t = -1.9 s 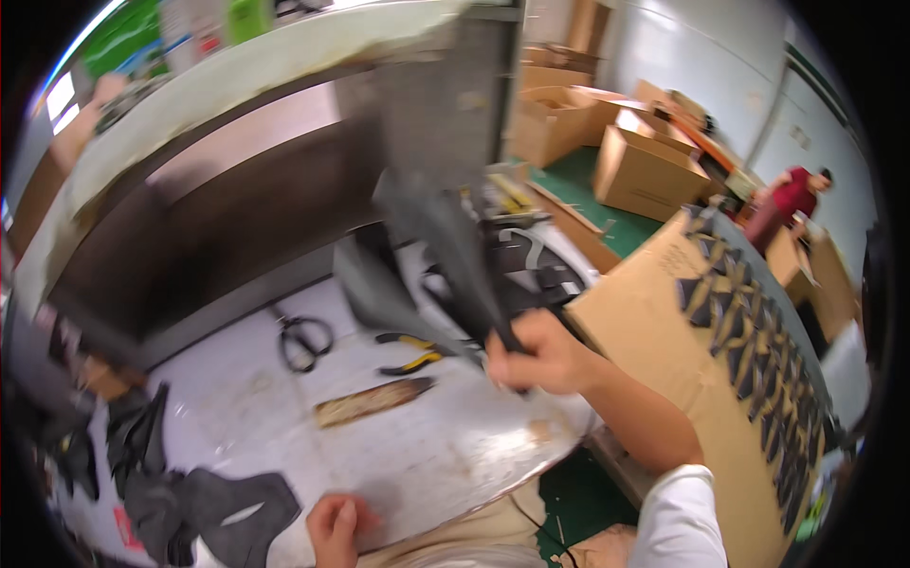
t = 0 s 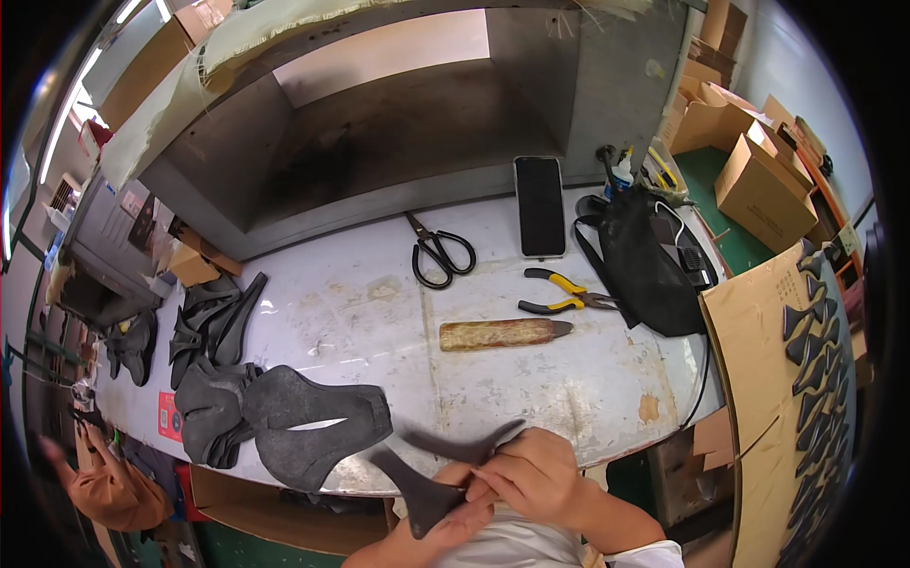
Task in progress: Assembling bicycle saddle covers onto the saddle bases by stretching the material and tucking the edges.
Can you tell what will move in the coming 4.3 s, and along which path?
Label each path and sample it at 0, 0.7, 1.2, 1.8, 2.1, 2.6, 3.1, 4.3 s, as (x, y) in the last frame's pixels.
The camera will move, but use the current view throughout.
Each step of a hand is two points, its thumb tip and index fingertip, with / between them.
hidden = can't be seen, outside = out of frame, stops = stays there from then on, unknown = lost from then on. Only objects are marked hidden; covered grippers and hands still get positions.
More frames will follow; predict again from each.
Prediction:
black split bicycle saddle base: (441, 483) (478, 429) (462, 428) (462, 428) (462, 428) (462, 428) (462, 428) hidden
black slotted saddle cover: (316, 415) (316, 415) (316, 415) (303, 417) (305, 434) (256, 552) (449, 545) (491, 445)
left hand: (472, 467)/(485, 477) (412, 436)/(391, 418) (369, 442)/(361, 433) (362, 449)/(359, 442) (274, 429)/(275, 428) (230, 537)/(233, 537) outside/(462, 557) (447, 490)/(431, 421)
right hand: (491, 465)/(501, 459) (666, 484)/(672, 472) (606, 463)/(614, 464) (399, 463)/(397, 450) (401, 461)/(393, 447) (398, 458)/(384, 446) outside/(510, 551) (577, 449)/(593, 456)

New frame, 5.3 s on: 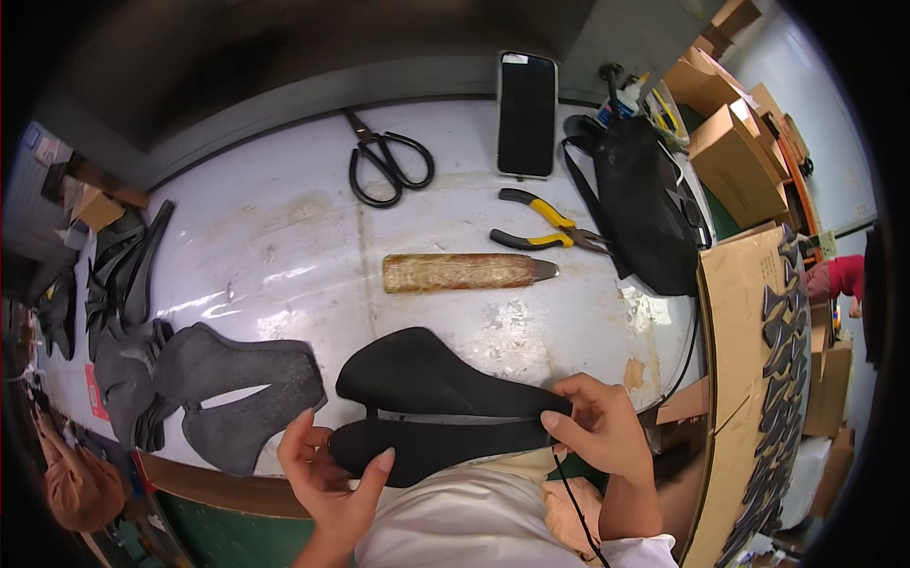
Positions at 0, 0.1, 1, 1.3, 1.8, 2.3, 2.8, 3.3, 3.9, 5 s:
black split bicycle saddle base: (448, 420) (436, 440) outside outside (578, 522) (611, 501) (605, 535) (556, 537) (551, 538) (512, 510)
black slotted saddle cover: (434, 398) (427, 401) (396, 465) (461, 539) outside (617, 521) (609, 534) (608, 520) (591, 467) (547, 459)
left hand: (388, 455)/(305, 409) (366, 453)/(307, 413) (401, 524)/(408, 532) (383, 506)/(382, 491) (426, 507)/(439, 496) (457, 518)/(468, 508) (453, 530)/(460, 518) (456, 538)/(457, 529) (454, 528)/(482, 493) (454, 493)/(434, 409)
right hand: (548, 421)/(554, 409) (550, 433)/(551, 424) (548, 523)/(559, 493) (593, 514)/(597, 496) (511, 507)/(507, 500) (495, 517)/(501, 516) (486, 530)/(490, 514) (484, 529)/(493, 524) (506, 516)/(508, 493) (488, 523)/(463, 507)

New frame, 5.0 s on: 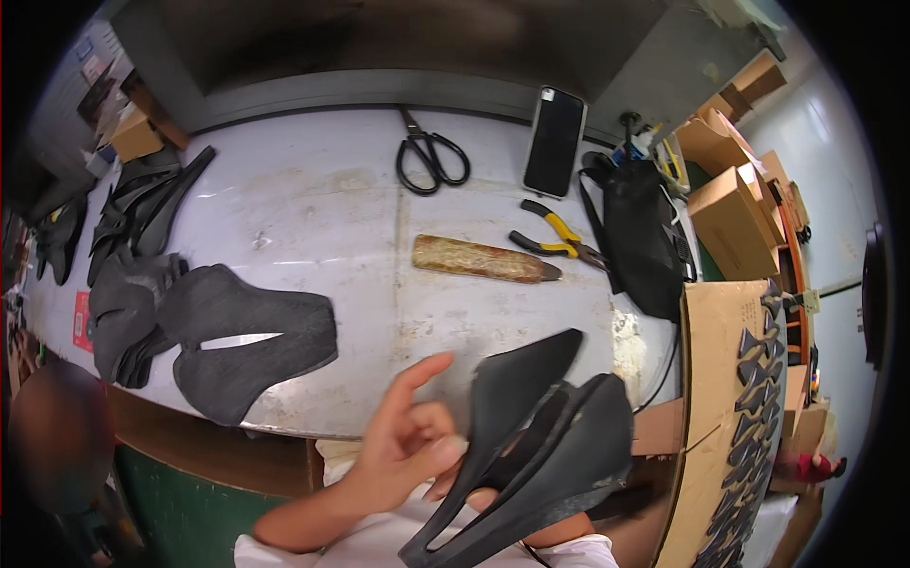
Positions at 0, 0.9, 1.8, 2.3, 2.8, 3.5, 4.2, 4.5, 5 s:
black split bicycle saddle base: (529, 440) (503, 437) (478, 469) (460, 483) (469, 500) (472, 498) (504, 481) (440, 467) (463, 456)
black slotted saddle cover: (543, 426) (529, 443) (505, 491) (458, 524) (449, 545) (455, 549) (521, 454) (474, 431) (501, 426)
left hand: (456, 450)/(445, 370) (460, 443)/(430, 364) (448, 472)/(461, 404) (446, 498)/(469, 411) (464, 514)/(485, 465) (466, 516)/(484, 463) (466, 502)/(488, 452) (431, 462)/(384, 363) (442, 484)/(427, 445)
right hand: (488, 479)/(456, 474) (484, 483)/(479, 448) (526, 482)/(531, 476) (479, 501)/(499, 492) (480, 521)/(504, 504) (479, 521)/(506, 506) (480, 502)/(540, 404) (535, 462)/(529, 453) (491, 486)/(495, 476)

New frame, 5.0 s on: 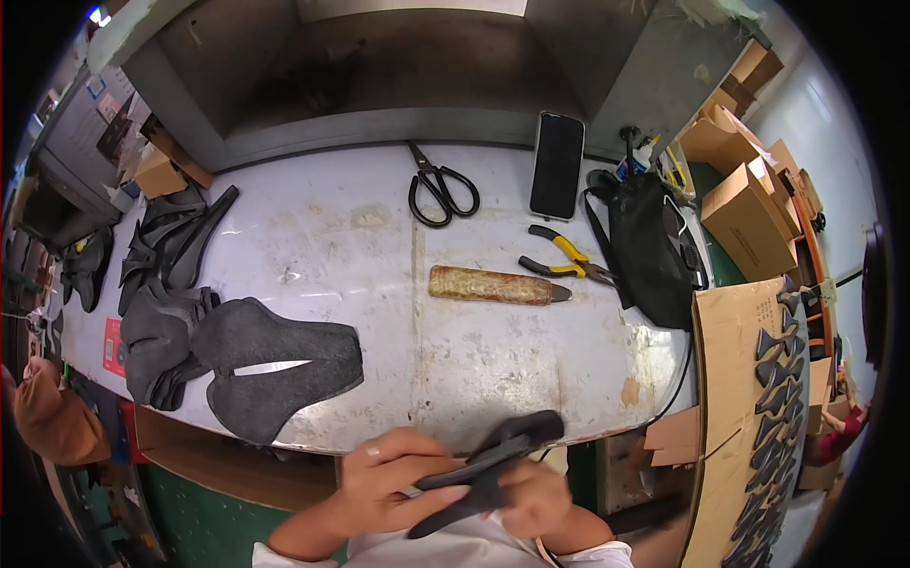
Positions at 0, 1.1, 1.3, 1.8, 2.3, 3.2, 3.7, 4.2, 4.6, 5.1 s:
black split bicycle saddle base: (476, 469) (500, 495) (502, 503) (500, 523) (519, 514) (516, 506) (526, 487) (518, 488) (503, 469) (501, 454)
black slotted saddle cover: (512, 440) (476, 538) (540, 482) (469, 546) (483, 541) (475, 551) (505, 545) (500, 542) (501, 476) (503, 447)
left hand: (457, 496)/(441, 459) (473, 511)/(491, 419) (472, 517)/(502, 458) (482, 522)/(515, 487) (474, 515)/(506, 469) (471, 517)/(498, 474) (469, 511)/(485, 457) (472, 521)/(495, 473) (465, 505)/(459, 427) (464, 488)/(455, 423)
right hand: (505, 497)/(508, 487) (503, 481)/(488, 476) (539, 484)/(515, 484) (515, 491)/(513, 482) (525, 481)/(530, 481) (504, 492)/(499, 479) (491, 521)/(451, 482) (539, 469)/(484, 487) (481, 515)/(456, 458) (474, 510)/(464, 431)

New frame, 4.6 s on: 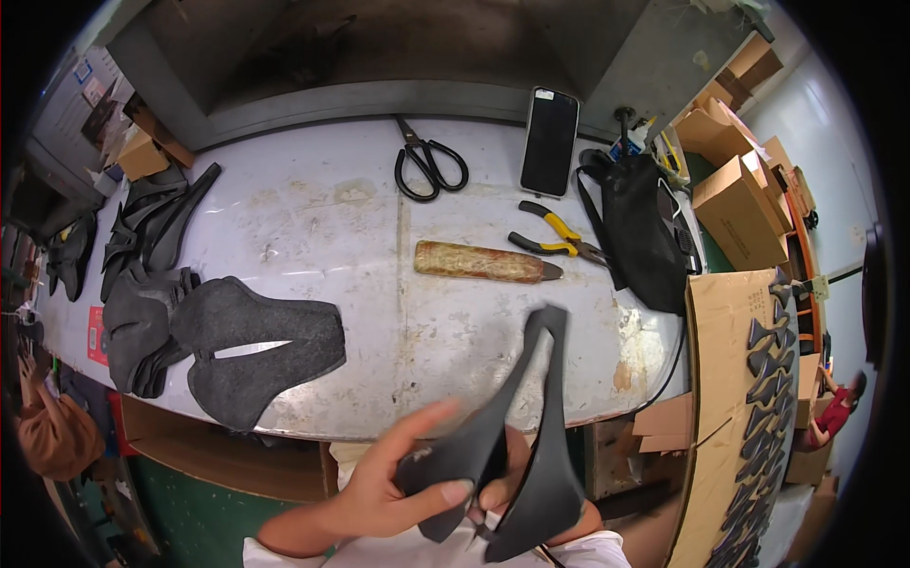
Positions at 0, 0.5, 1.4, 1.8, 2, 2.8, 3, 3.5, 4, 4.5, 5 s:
black split bicycle saddle base: (498, 454) (495, 438) (434, 369) (423, 361) (424, 355) (455, 381) (383, 392) hidden hidden hidden hidden
black slotted saddle cover: (495, 461) (498, 431) (447, 347) (434, 331) (433, 325) (493, 330) (411, 374) (383, 418) (373, 432) (346, 447) (413, 456)
left hand: (458, 492)/(452, 409) (457, 474)/(448, 405) (425, 436)/(364, 361) (418, 396)/(378, 332) (418, 395)/(381, 330) (422, 443)/(370, 390) (409, 429)/(349, 359) (417, 481)/(417, 383) (441, 490)/(443, 411) (431, 513)/(440, 461) (451, 533)/(473, 472)
right hand: (475, 502)/(448, 442) (467, 496)/(457, 414) (485, 471)/(481, 520) (505, 528)/(490, 478) (446, 524)/(451, 483) (477, 481)/(520, 486) (447, 512)/(459, 515) (441, 439)/(456, 438) (471, 426)/(461, 449) (431, 450)/(425, 467) (459, 453)/(471, 465)

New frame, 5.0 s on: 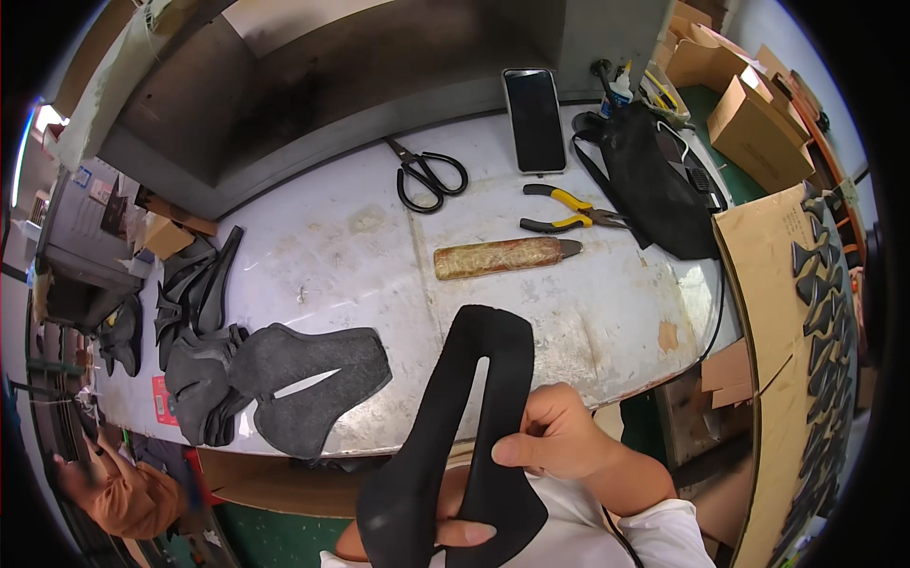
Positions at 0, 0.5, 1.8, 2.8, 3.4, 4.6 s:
black slotted saddle cover: (455, 454) (461, 448) (403, 475) (400, 463) (420, 493) (454, 482)
left hand: (499, 524)/(520, 461) (471, 543)/(504, 537) (312, 471)/(414, 415) (336, 418)/(442, 410) (376, 435)/(444, 405) (455, 457)/(480, 434)
right hand: (495, 445)/(512, 455) (551, 432)/(493, 455) (465, 442)/(472, 464) (487, 441)/(489, 451) (455, 445)/(482, 442) (477, 408)/(479, 436)

